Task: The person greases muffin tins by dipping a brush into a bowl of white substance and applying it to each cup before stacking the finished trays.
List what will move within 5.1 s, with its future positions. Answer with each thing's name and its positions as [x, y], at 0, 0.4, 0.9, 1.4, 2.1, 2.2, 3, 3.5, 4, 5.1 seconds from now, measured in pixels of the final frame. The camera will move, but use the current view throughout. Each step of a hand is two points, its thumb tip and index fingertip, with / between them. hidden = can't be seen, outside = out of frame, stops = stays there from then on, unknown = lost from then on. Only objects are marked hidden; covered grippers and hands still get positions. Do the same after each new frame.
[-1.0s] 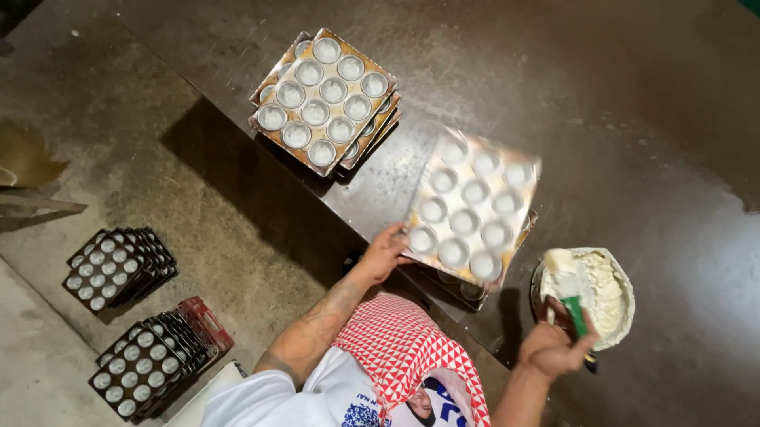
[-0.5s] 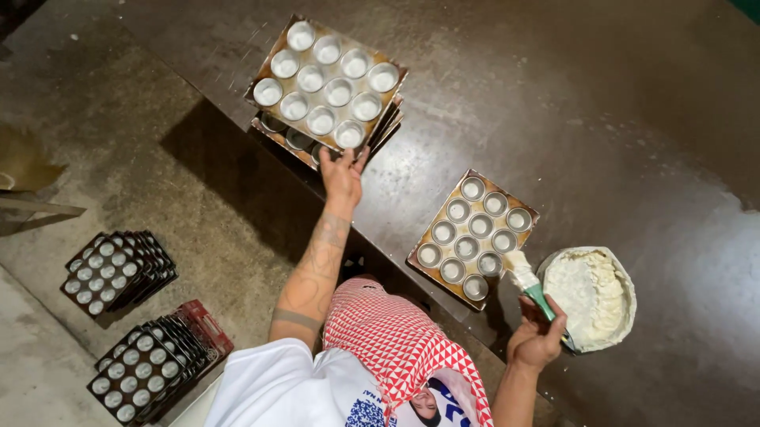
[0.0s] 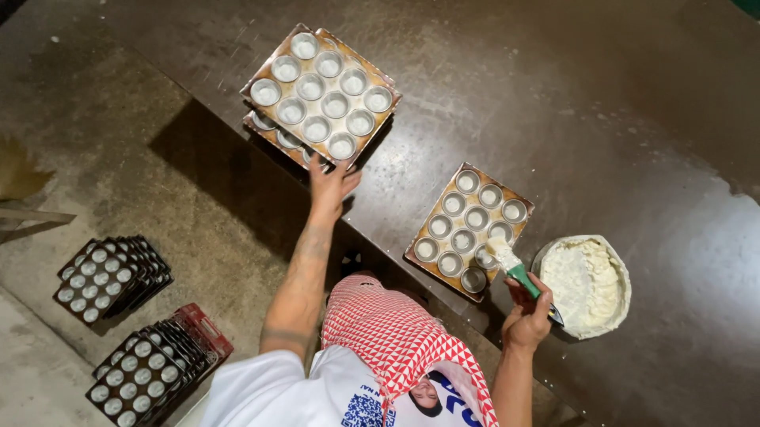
green-handled pastry brush: [520, 275] [505, 285] [499, 305] [562, 299] [493, 302] [483, 296] [558, 281] [464, 289] [497, 296] [432, 253]
left hand: [344, 163]/[319, 155] [317, 176]/[300, 165] [423, 240]/[420, 228] [415, 231]/[414, 221] [417, 235]/[415, 221] [417, 234]/[415, 221] [417, 233]/[416, 221] [417, 235]/[417, 223] [418, 235]/[417, 225] [415, 239]/[419, 230]
right hand: [550, 295]/[531, 277] [533, 302]/[513, 288] [511, 315]/[503, 307] [566, 300]/[564, 301] [494, 325]/[490, 309] [481, 319]/[479, 306] [570, 279]/[563, 282] [471, 315]/[460, 298] [525, 312]/[506, 299] [435, 240]/[430, 254]

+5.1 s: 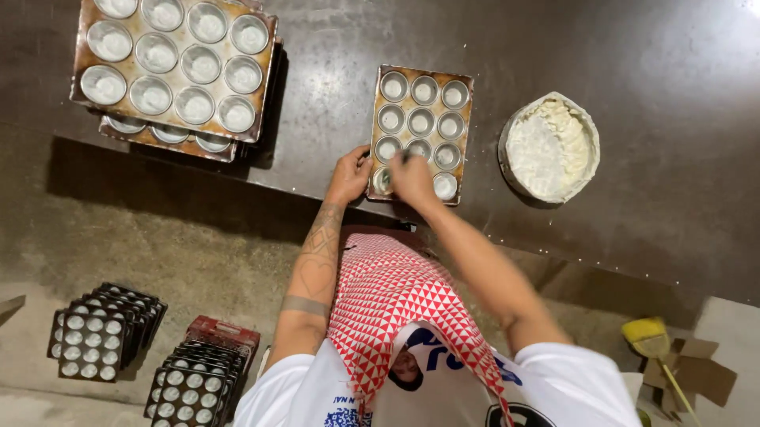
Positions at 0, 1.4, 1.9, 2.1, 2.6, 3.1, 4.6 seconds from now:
green-handled pastry brush: [394, 170] [459, 157] [546, 136] [559, 160] [424, 165] [490, 173] [416, 172]
right hand: [392, 155]/[393, 170] [469, 143]/[458, 152] [560, 132]/[550, 131] [567, 155]/[558, 156] [420, 171]/[417, 166] [497, 191]/[494, 176] [443, 197]/[416, 182]

